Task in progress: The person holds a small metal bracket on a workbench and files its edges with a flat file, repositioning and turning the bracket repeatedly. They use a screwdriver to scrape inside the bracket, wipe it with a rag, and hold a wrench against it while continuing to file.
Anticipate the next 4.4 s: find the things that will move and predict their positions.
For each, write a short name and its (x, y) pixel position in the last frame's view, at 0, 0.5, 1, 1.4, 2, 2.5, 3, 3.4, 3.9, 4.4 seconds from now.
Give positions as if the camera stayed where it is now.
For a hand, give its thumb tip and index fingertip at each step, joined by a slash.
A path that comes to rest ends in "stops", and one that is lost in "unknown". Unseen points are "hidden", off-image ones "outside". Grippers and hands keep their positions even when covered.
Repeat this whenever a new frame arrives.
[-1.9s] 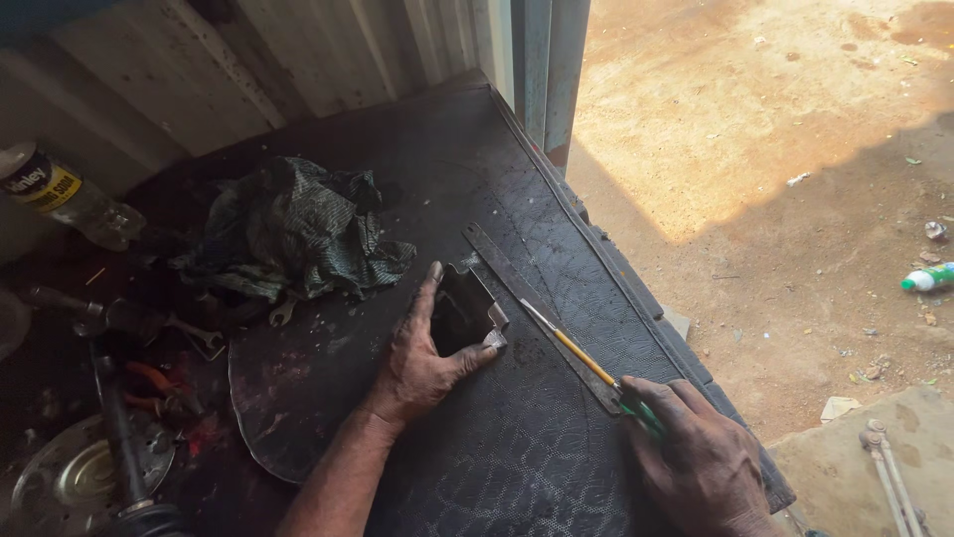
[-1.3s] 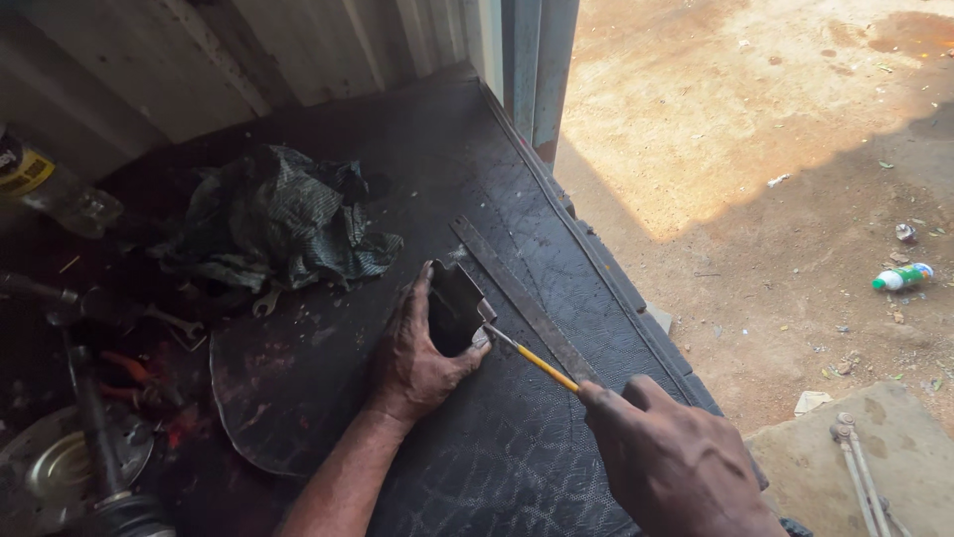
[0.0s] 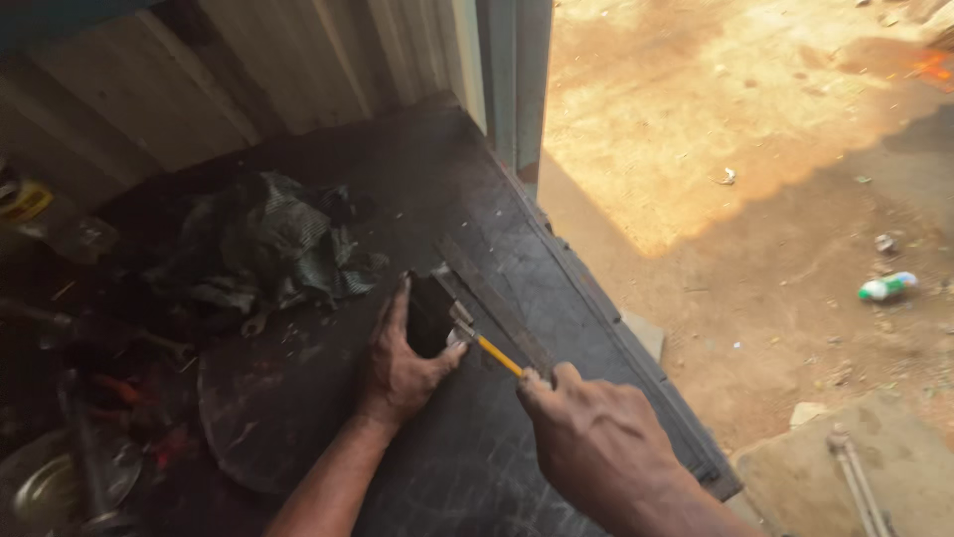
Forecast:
small curved metal bracket: (437, 313) (433, 315) (425, 320) (421, 319) (418, 321) (416, 330) stops
green-handled screwdriver with yellow shaft: (513, 367) (491, 343) (522, 338) (576, 329) (607, 304) (540, 312) (580, 340) (528, 341) (543, 362) (550, 399)
left hand: (464, 346)/(403, 275) (462, 351)/(398, 276) (443, 355)/(403, 287) (428, 338)/(408, 285) (405, 342)/(406, 286) (418, 348)/(408, 288) (405, 363)/(383, 298) (413, 371)/(399, 318) (408, 369)/(393, 317) (405, 367)/(390, 314)
right hand: (540, 388)/(521, 362) (529, 381)/(526, 369) (543, 372)/(538, 347) (552, 326)/(571, 263) (524, 325)/(522, 313) (466, 306)/(457, 288) (518, 336)/(514, 328) (473, 347)/(476, 342) (477, 346)/(473, 337) (475, 365)/(475, 353)

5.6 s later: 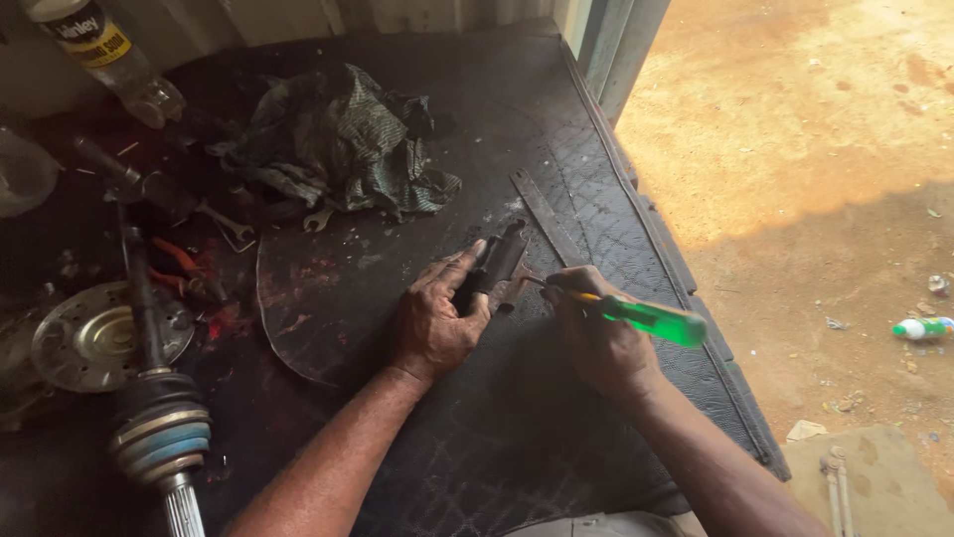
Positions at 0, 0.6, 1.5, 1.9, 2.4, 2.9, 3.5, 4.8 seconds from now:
small curved metal bracket: (501, 267) (498, 264) (482, 246) (481, 250) (477, 248) (473, 245) (473, 239) (437, 244)
green-handled screwdriver with yellow shaft: (611, 306) (613, 293) (659, 232) (649, 248) (616, 213) (564, 209) (566, 193) (455, 258)
left hand: (479, 295)/(478, 241) (480, 287)/(475, 239) (454, 244)/(456, 220) (451, 247)/(458, 242) (447, 243)/(452, 234) (446, 244)/(450, 241) (443, 238)/(444, 240) (394, 238)/(413, 250)
right hand: (553, 295)/(556, 284) (554, 285)/(555, 274) (567, 222)/(562, 218) (559, 225)/(555, 222) (541, 235)/(542, 234) (508, 228)/(509, 226) (499, 199)/(501, 195) (525, 265)/(549, 279)

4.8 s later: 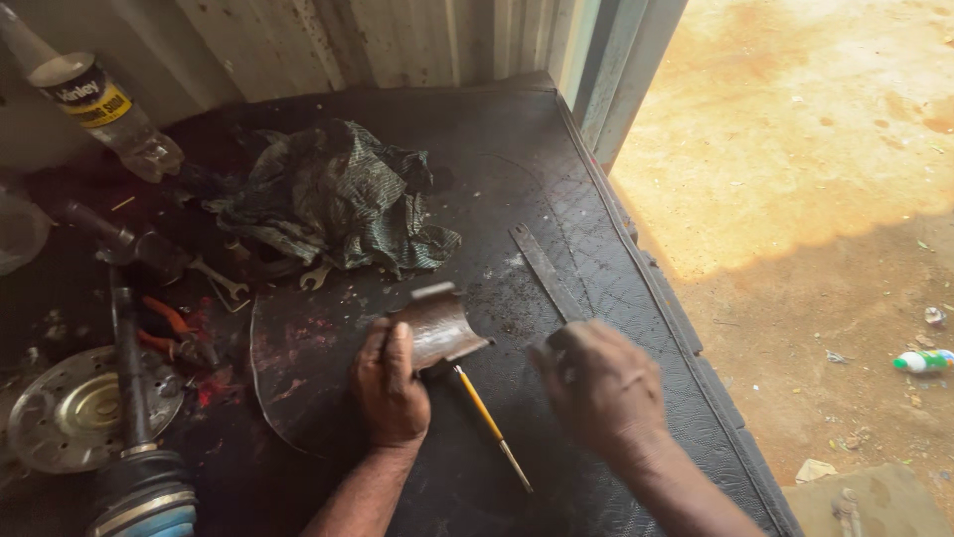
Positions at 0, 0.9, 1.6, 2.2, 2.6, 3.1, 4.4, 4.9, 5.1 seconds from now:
small curved metal bracket: (440, 328) (486, 313) (485, 323) (481, 322) (484, 329) (498, 328) (542, 334) stops
long flat metal file blade: (559, 295) (648, 334) (652, 144) (581, 185) (612, 180) (738, 165) (709, 284) stops
left hand: (395, 325)/(414, 332) (456, 317)/(447, 265) (531, 372)/(457, 266) (518, 374)/(459, 267) (523, 379)/(469, 275) (534, 383)/(474, 275) (546, 379)/(516, 273) (554, 373)/(494, 269) (550, 377)/(502, 270)
right hand: (532, 349)/(557, 361) (642, 352)/(658, 307) (551, 233)/(548, 268) (521, 227)/(544, 263) (536, 225)/(555, 270) (676, 215)/(657, 264) (659, 319)/(690, 253) (657, 324)/(680, 260) (661, 325)/(691, 250)

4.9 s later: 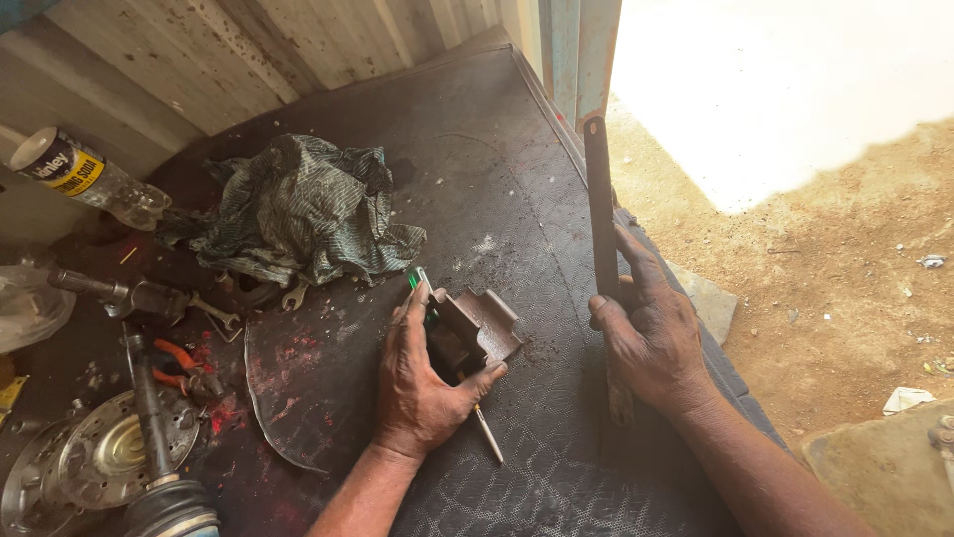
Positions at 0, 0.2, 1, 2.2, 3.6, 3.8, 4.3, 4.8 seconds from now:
small curved metal bracket: (471, 331) (472, 331) (475, 291) (496, 286) stops
long flat metal file blade: (607, 268) (606, 274) (586, 289) (587, 281) (529, 297) (543, 310) (570, 287) (525, 277)
left hand: (503, 370)/(417, 278) (496, 376)/(419, 281) (508, 340)/(430, 233) (500, 321)/(479, 243) (515, 317)/(477, 256) stops
right hand: (602, 303)/(620, 229) (603, 306)/(623, 219) (583, 316)/(597, 243) (587, 305)/(599, 233) (518, 283)/(499, 236) (532, 297)/(512, 241) (545, 280)/(535, 252) (520, 275)/(505, 226)

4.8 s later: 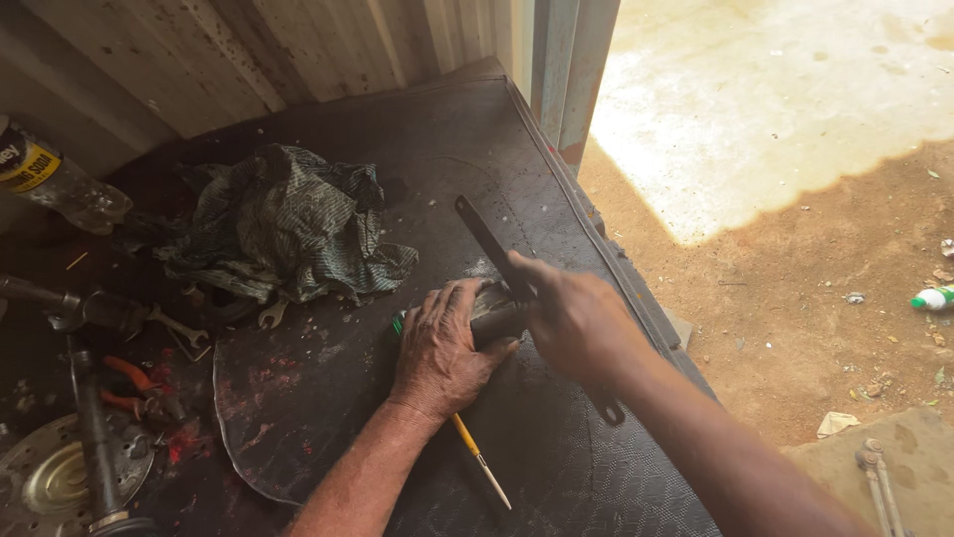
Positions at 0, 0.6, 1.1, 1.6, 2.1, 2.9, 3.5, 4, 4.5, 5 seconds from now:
long flat metal file blade: (534, 306) (577, 340) (537, 328) (584, 352) (534, 320) (528, 305) (541, 296) (551, 274) (571, 266) (597, 246)
left hand: (516, 349)/(487, 285) (519, 351)/(492, 288) (516, 345)/(488, 284) (512, 343)/(482, 283) (513, 340)/(480, 284) (515, 346)/(483, 287) (518, 350)/(479, 275) (458, 332)/(508, 284) (498, 362)/(495, 270) (508, 365)/(488, 255)
right hand: (529, 303)/(515, 254) (593, 360)/(565, 307) (572, 384)/(534, 316) (582, 378)/(556, 309) (565, 355)/(526, 294) (555, 328)/(526, 274) (540, 297)/(538, 253) (550, 287)/(563, 226) (558, 298)/(571, 240) (549, 351)/(558, 331)

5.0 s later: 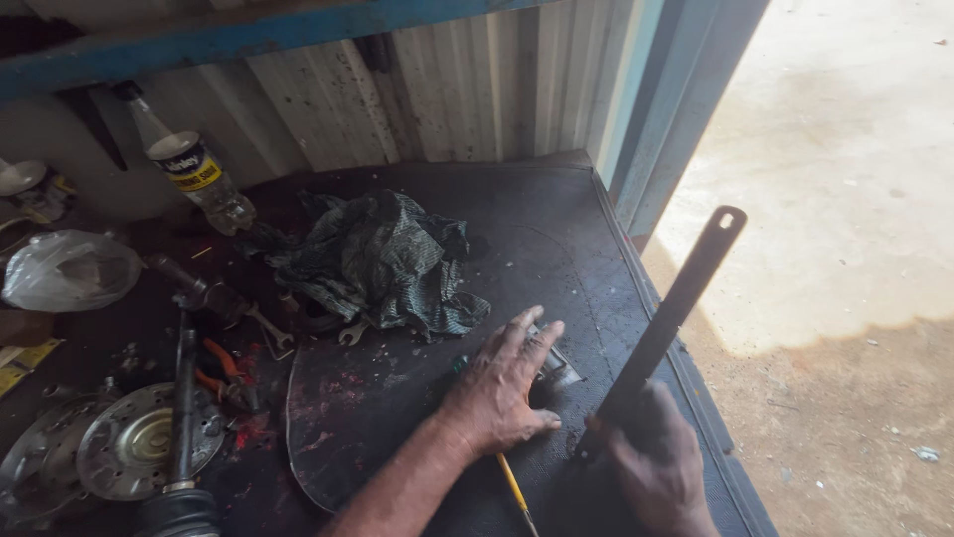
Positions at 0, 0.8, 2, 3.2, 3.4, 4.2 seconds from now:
long flat metal file blade: (662, 331) (678, 333) (710, 317) (726, 329) (709, 332) (744, 341)
left hand: (558, 427)/(558, 318) (567, 423)/(519, 324) (566, 426)/(530, 342) (559, 422)/(521, 341) stops
right hand: (599, 422)/(611, 404) (597, 437)/(604, 412) (612, 357)/(626, 348) (610, 368)/(627, 352) (600, 371)/(619, 354) (607, 376)/(626, 360)

